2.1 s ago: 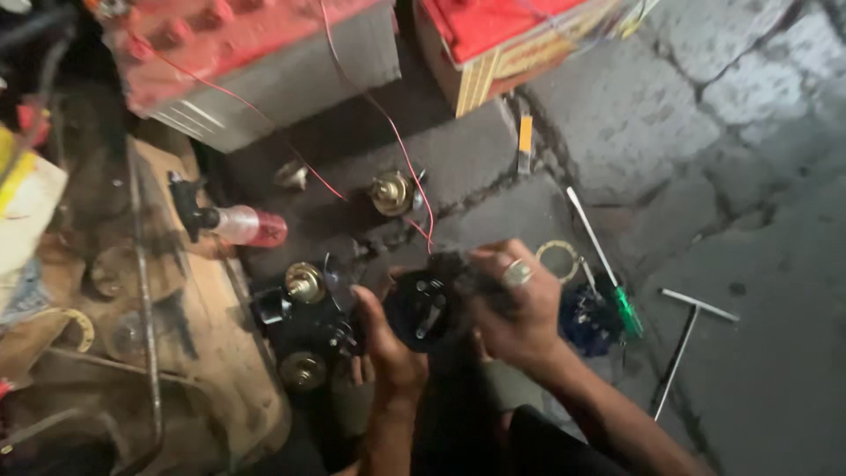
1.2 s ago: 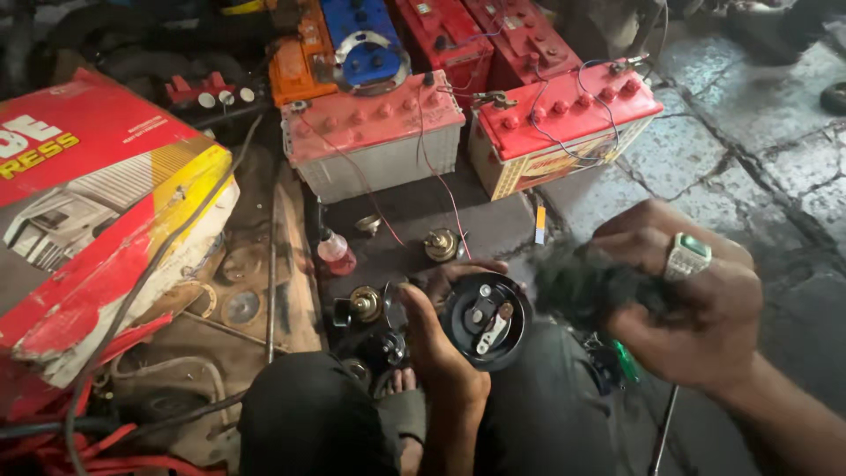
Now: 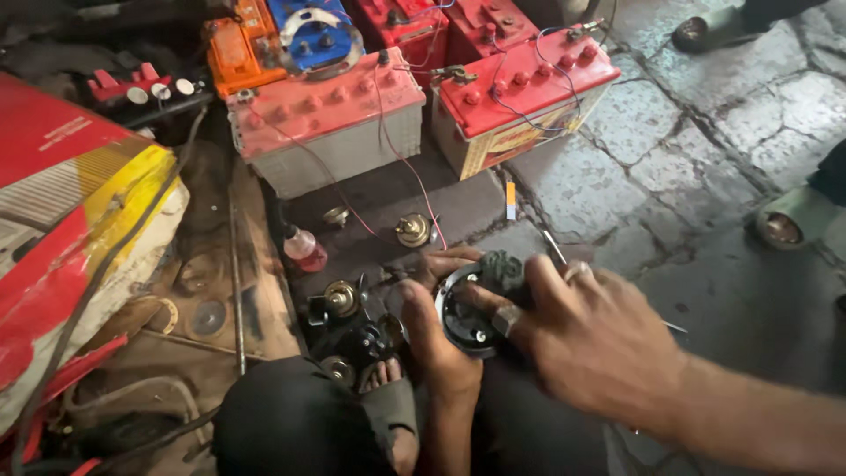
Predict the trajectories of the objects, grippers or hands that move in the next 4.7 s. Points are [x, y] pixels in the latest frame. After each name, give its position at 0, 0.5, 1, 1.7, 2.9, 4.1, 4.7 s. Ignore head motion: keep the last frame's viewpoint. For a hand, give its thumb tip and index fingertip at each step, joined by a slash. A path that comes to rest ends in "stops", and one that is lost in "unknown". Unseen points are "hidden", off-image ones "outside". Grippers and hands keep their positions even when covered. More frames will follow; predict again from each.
round black horn housing: [472, 312] [491, 318] [501, 318] [489, 335] [499, 321] [511, 330] [494, 327]
dark green rag: [502, 275] [741, 252] [496, 428] [586, 308] [500, 329] [533, 379] [488, 351]
left hand: [405, 285]/[473, 274] [424, 280]/[483, 279] [438, 277]/[496, 282] [407, 288]/[480, 287] [426, 277]/[496, 279] [455, 280]/[495, 286] [387, 311]/[481, 300]
right hand: [531, 346]/[495, 300] [661, 331]/[626, 287] [532, 434]/[527, 415] [617, 340]/[588, 309] [559, 389]/[504, 337] [603, 450]/[535, 394] [523, 439]/[499, 404]

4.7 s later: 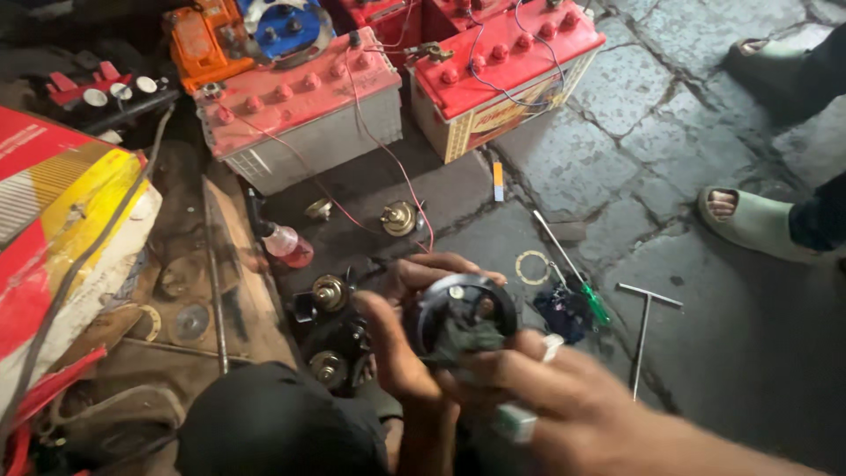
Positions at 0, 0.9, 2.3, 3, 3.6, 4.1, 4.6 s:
round black horn housing: [465, 317] [469, 305] [424, 285] [468, 296] [464, 316] stops
dark green rag: [465, 341] [562, 263] [559, 303] stops
long green-handled screwdriver: [575, 271] [575, 271] [575, 271] [570, 208] [515, 284] [519, 285] [515, 311]
left hand: [355, 309]/[451, 290] [408, 296]/[365, 223] [395, 260]/[416, 250] [449, 279]/[455, 275] [448, 300]/[455, 296] stops
right hand: [499, 427]/[473, 394] [501, 284]/[504, 267] [622, 300]/[630, 298] [581, 346]/[581, 328] [529, 389]/[519, 386] [527, 384]/[520, 380] [525, 410]/[522, 399]

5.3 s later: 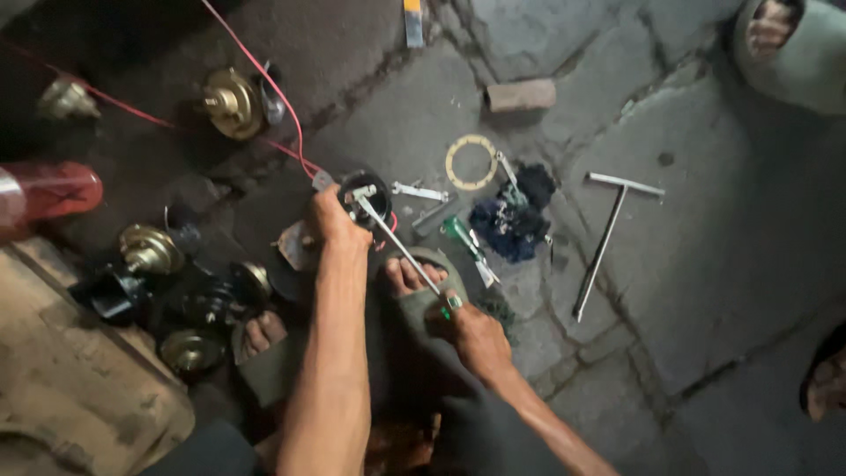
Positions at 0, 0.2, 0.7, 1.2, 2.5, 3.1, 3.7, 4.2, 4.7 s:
round black horn housing: [364, 200] [358, 198] [361, 198] [358, 200] [346, 212] [358, 235] [333, 266] [292, 278] [306, 281]
long green-handled screwdriver: [423, 275] [422, 277] [427, 277] [423, 273] [528, 278] [588, 171] stops
red lead wire: [280, 97] [280, 97] [280, 97] [280, 97] [280, 97] [280, 97] [280, 97] [275, 123] [264, 143]
left hand: [339, 182]/[349, 176] [337, 181]/[350, 175] [338, 179]/[349, 173] [334, 185]/[345, 179] [319, 189]/[328, 181] [334, 244]/[332, 198] [335, 260]/[324, 237] [296, 268]/[293, 235] [323, 275]/[319, 253]
right hand: [447, 321]/[442, 302] [435, 323]/[440, 296] [456, 320]/[437, 313] [428, 323]/[442, 326] [528, 314]/[541, 311] [437, 255]/[433, 224] [371, 258]/[354, 256] [384, 238]/[370, 223] [381, 249]/[370, 233]

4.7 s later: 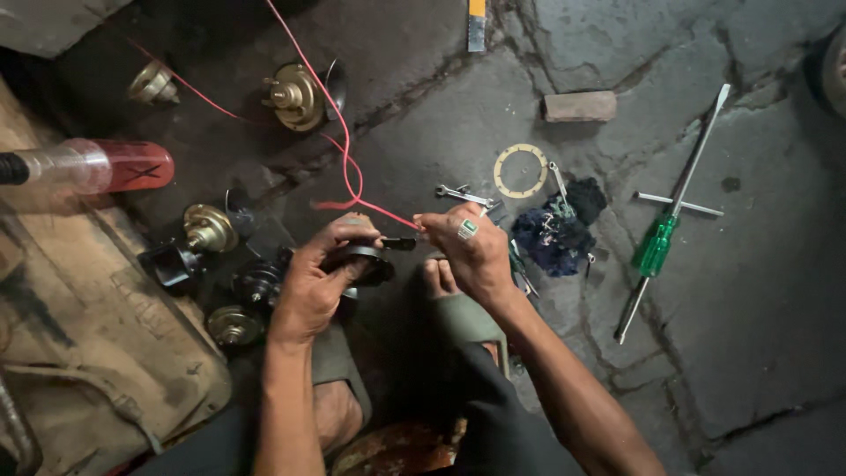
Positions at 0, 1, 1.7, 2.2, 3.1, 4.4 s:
round black horn housing: [358, 263] [361, 274] [350, 273] [339, 267] [350, 263] [364, 254]
red lead wire: [235, 116] [235, 116] [240, 114] [264, 114] [260, 125] [256, 126]
left hand: [375, 260]/[373, 238] [370, 285]/[378, 259] [363, 279]/[365, 250] [350, 271]/[345, 244] [355, 256]/[351, 235] [365, 243]/[362, 221]
right hand: [429, 241]/[421, 224] [404, 206]/[391, 194] [362, 210]/[354, 200] [438, 241]/[421, 230] [403, 257]/[408, 256] [408, 254]/[407, 243]

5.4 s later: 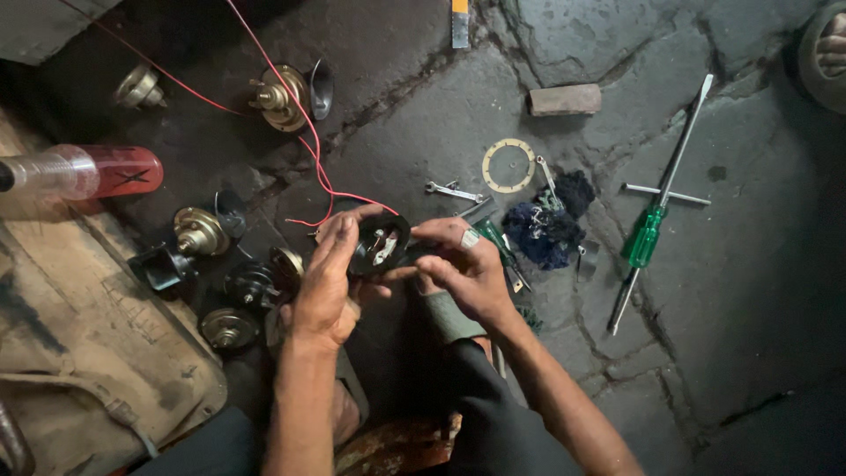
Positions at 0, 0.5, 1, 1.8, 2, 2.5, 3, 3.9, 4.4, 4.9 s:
round black horn housing: [378, 245] [380, 260] [382, 262] [399, 279] [403, 278] [404, 281] [405, 282] [415, 280] stops
short green-handled screwdriver: [501, 250] [501, 250] [501, 250] [497, 277] [457, 297] [426, 290] [429, 290] [432, 278] [449, 279] [449, 276]
left hand: [344, 219]/[374, 211] [339, 229]/[398, 204] [390, 242]/[402, 225] [402, 260]/[415, 256] [403, 261]/[417, 254] [405, 260]/[418, 256] [411, 263]/[422, 263] [425, 260]/[436, 263] stops
right hand: [422, 260]/[420, 234] [433, 257]/[427, 255] [450, 249]/[447, 245] [523, 283]/[537, 274] [507, 294]/[515, 288] [470, 298]/[460, 286] [471, 299]/[456, 284] [466, 291]/[456, 284] [477, 292]/[476, 289] [474, 295]/[461, 269]

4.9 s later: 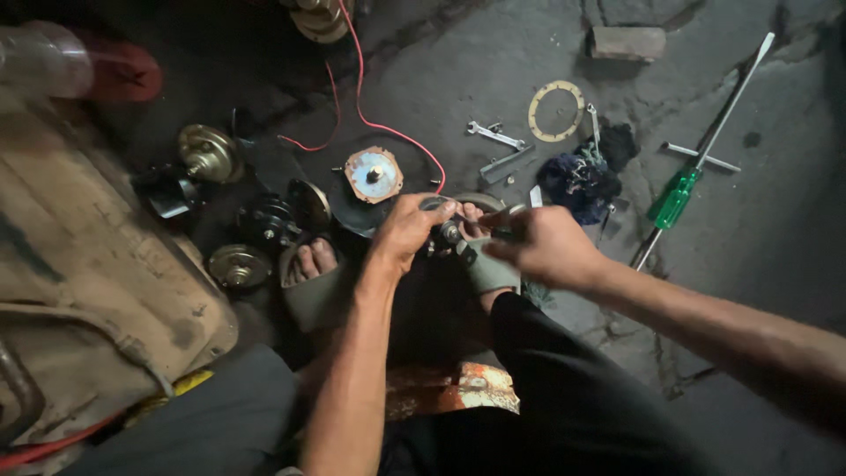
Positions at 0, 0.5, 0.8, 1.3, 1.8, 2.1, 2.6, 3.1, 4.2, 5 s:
round black horn housing: [442, 226] [442, 227] [444, 232] [443, 231] [444, 234] [449, 223] [465, 221] [468, 220] [363, 252] [296, 224]
short green-handled screwdriver: [484, 223] [482, 226] [485, 225] [485, 222] [498, 219] [550, 210] [560, 239] stops
red lead wire: [360, 103] [360, 103] [360, 103] [360, 103] [360, 103] [360, 103] [360, 103] [360, 103] [335, 63] [303, 72]
left hand: [454, 203]/[460, 209] [455, 205]/[463, 209] [454, 207]/[459, 212] [456, 208]/[455, 215] [453, 208]/[453, 212] [447, 209]/[464, 192] [468, 212]/[478, 183] [467, 214]/[475, 188] [335, 234]/[355, 206] [326, 255]/[275, 187]
right hand: [502, 247]/[488, 220] [510, 249]/[482, 217] [503, 247]/[500, 240] [505, 231]/[501, 227] [526, 245]/[506, 218] [555, 229]/[553, 207] [485, 210]/[484, 211] [486, 209]/[485, 215] [435, 207]/[415, 182] [367, 262]/[367, 248]

